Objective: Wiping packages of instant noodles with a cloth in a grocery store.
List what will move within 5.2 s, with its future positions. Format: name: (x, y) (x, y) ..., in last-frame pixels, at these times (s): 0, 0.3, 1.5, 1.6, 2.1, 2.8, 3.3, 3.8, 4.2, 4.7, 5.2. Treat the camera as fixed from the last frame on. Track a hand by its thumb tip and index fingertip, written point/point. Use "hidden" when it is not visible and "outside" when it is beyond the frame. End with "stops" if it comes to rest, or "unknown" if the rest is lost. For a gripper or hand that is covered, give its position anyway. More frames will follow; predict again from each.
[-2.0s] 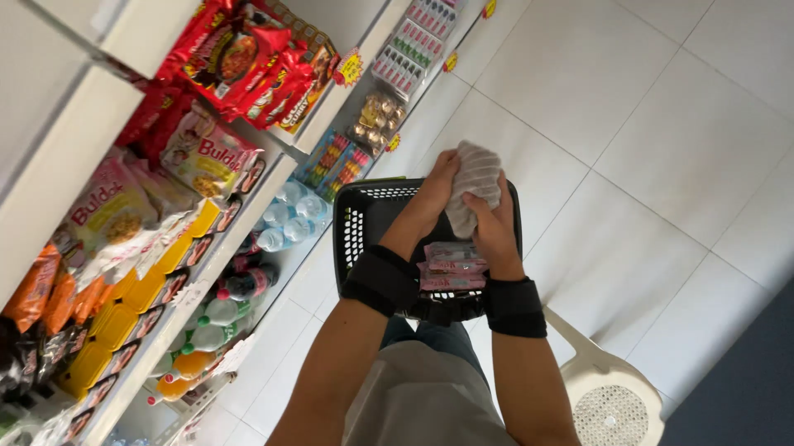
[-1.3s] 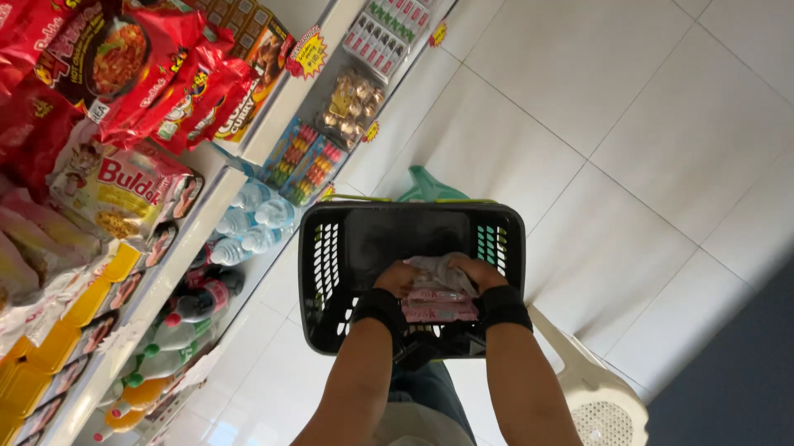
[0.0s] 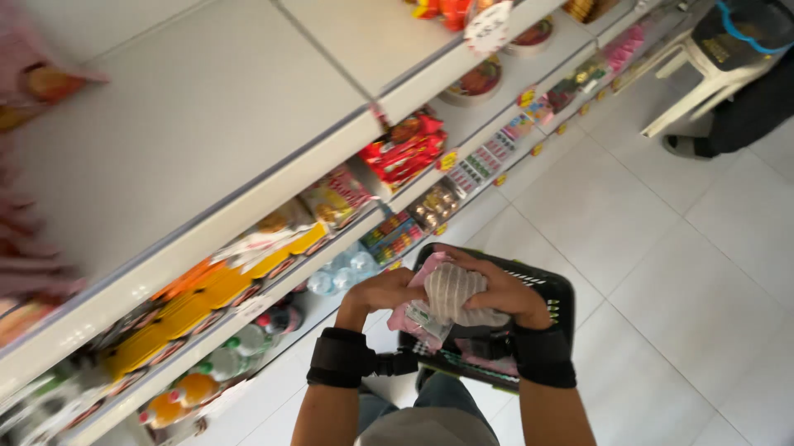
grey striped cloth: (457, 295) (372, 305) (175, 337) (168, 343) (149, 330) (144, 288) (93, 320) (110, 352) (117, 337) (140, 399) (153, 380)
pink Buldak noodle packet: (423, 304) (323, 306) (133, 287) (135, 291) (136, 324) (134, 329) (122, 373) (19, 369) (60, 359) (39, 306) (24, 313)
left hand: (426, 290)/(416, 299) (340, 316)/(345, 313) (105, 306)/(144, 271) (106, 314)/(145, 277) (144, 338)/(151, 298) (98, 355)/(133, 311) (77, 373)/(120, 325) outside/(41, 336) (56, 358)/(97, 308) (1, 349)/(75, 326) outside/(11, 342)
right hand: (468, 308)/(445, 262) (390, 322)/(366, 268) (189, 364)/(163, 325) (179, 370)/(151, 325) (152, 345)/(120, 307) (146, 322)/(111, 272) (116, 350)/(58, 320) (141, 360)/(77, 340) (140, 356)/(85, 334) (151, 384)/(95, 372) (169, 374)/(111, 361)

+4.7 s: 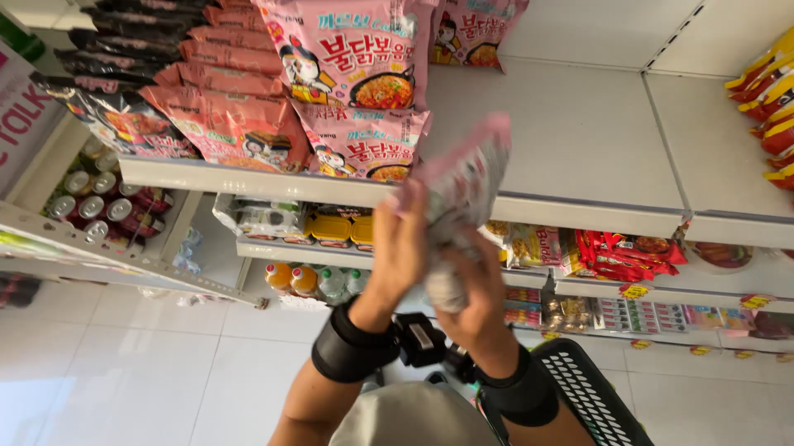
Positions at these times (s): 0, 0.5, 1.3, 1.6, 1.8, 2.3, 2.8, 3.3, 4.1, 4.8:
grey striped cloth: (447, 275) (449, 271) (505, 245) (455, 267) (561, 219) (595, 236) (573, 237) (541, 250) (500, 234) (491, 267)
pink Buldak noodle packet: (460, 186) (425, 179) (433, 194) (430, 178) (436, 209) (519, 230) (518, 206) (507, 197) (462, 237) (457, 223)
left hand: (424, 191)/(441, 206) (372, 191)/(391, 186) (430, 229)/(424, 194) (438, 227)/(434, 196) (417, 235)/(420, 200) (492, 214)/(481, 197) (514, 282)/(501, 208) (477, 240)/(476, 185) (433, 209)/(469, 185) (415, 208)/(452, 190)
right hand: (446, 271)/(454, 242) (450, 273)/(457, 242) (494, 260)/(502, 232) (464, 275)/(475, 253) (531, 239)/(548, 219) (535, 266)/(545, 231) (534, 242)/(549, 212) (526, 251)/(548, 222) (477, 248)/(485, 221) (488, 257)/(497, 230)

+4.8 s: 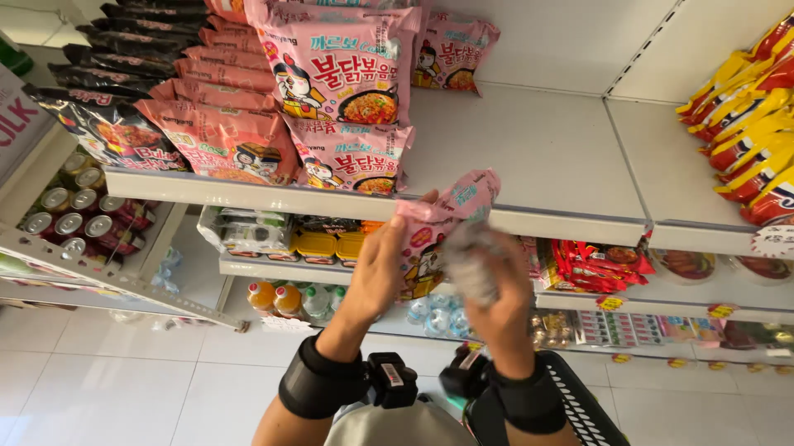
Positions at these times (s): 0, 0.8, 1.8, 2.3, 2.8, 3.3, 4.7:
grey striped cloth: (471, 263) (466, 245) (445, 248) (528, 200) (635, 146) stops
pink Buldak noodle packet: (440, 230) (438, 247) (431, 250) (425, 239) (510, 177) (532, 70) (491, 63)
left hand: (400, 217)/(435, 201) (399, 212)/(435, 208) (382, 216)/(412, 219) (363, 199)/(395, 196) (446, 125)/(488, 121) (502, 89)/(520, 15) (486, 57)/(470, 22)
right hand: (470, 264)/(477, 237) (453, 259)/(460, 234) (439, 265)/(441, 238) (519, 207)/(548, 177) (552, 185)/(561, 129) (561, 94)/(569, 57) (509, 56)/(505, 29)

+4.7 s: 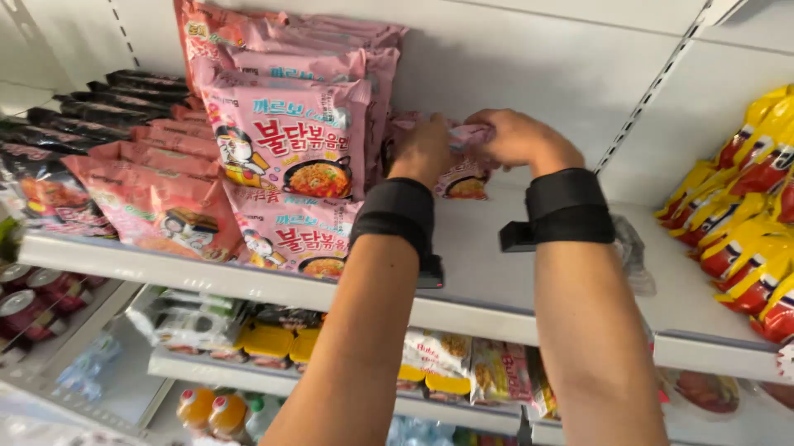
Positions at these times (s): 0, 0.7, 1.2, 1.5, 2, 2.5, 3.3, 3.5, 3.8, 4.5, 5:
grey striped cloth: (630, 254) (630, 254) (630, 254) (630, 254) (630, 254) (630, 254) (698, 296) (748, 395) outside outside outside
pink Buldak noodle packet: (462, 159) (461, 144) (458, 147) (458, 147) (418, 150) stops
left hand: (457, 154)/(441, 124) (441, 136)/(438, 127) (427, 146)/(421, 134) (429, 148)/(419, 133) (455, 142)/(442, 129) (539, 192)/(521, 197) (692, 293)/(678, 265) (741, 386)/(722, 356) outside outside outside
right hand: (476, 150)/(472, 128) (463, 141)/(469, 120) (474, 136)/(469, 119) (466, 135)/(473, 122) (465, 128)/(471, 113) (565, 197)/(578, 176) (685, 321)/(675, 331) (721, 430)/(700, 420) outside outside outside

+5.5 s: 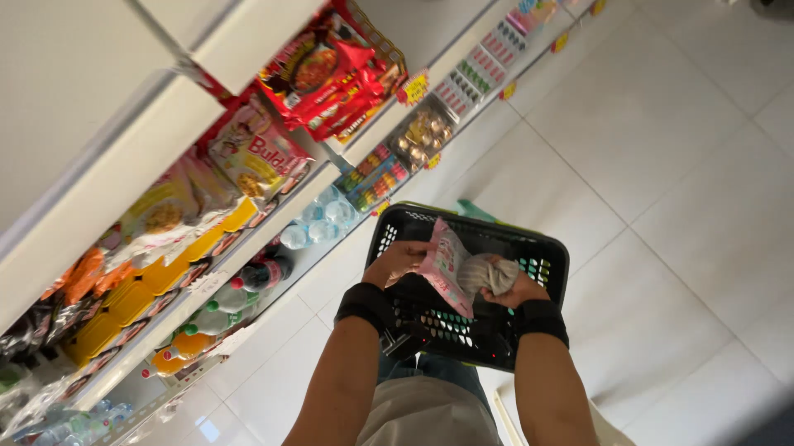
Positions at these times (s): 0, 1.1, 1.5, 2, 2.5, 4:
grey striped cloth: (489, 275) outside outside outside outside outside
pink Buldak noodle packet: (447, 266) (135, 398) outside outside outside outside
left hand: (424, 261)/(435, 246) (199, 351)/(195, 342) outside/(107, 423) (78, 414)/(91, 367) outside outside
right hand: (495, 259)/(490, 263) (234, 435)/(181, 380) outside/(154, 392) (74, 422)/(22, 382) (78, 426)/(3, 433) (57, 352)/outside

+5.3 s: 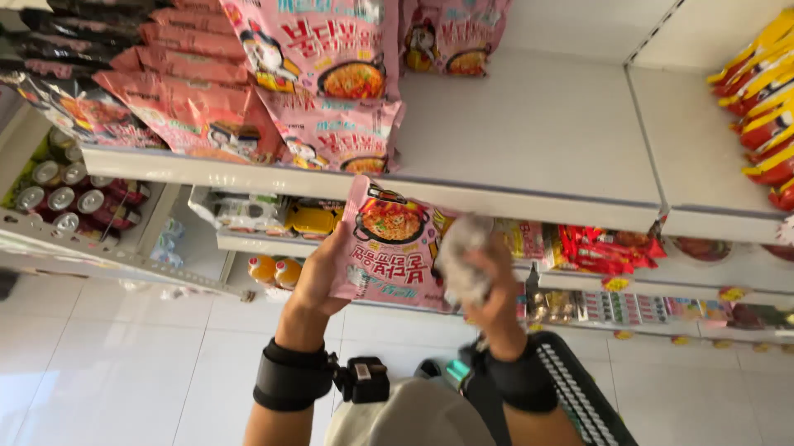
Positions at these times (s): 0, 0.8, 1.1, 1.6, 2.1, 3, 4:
grey striped cloth: (465, 260) (439, 295) (504, 287) (465, 258) (431, 250) (476, 259) (606, 164)
pink Buldak noodle packet: (395, 248) (387, 228) (438, 247) (420, 266) (408, 257) (420, 272) (428, 178)
left hand: (341, 224)/(375, 204) (378, 245)/(380, 224) (410, 252)/(396, 229) (389, 278)/(412, 244) (392, 247)/(404, 228) (376, 239)/(412, 236) (375, 226)/(402, 180)
right hand: (457, 272)/(465, 249) (437, 310)/(442, 290) (481, 299)/(500, 273) (446, 289)/(461, 253) (431, 275)/(436, 239) (462, 280)/(466, 259) (560, 179)/(609, 133)

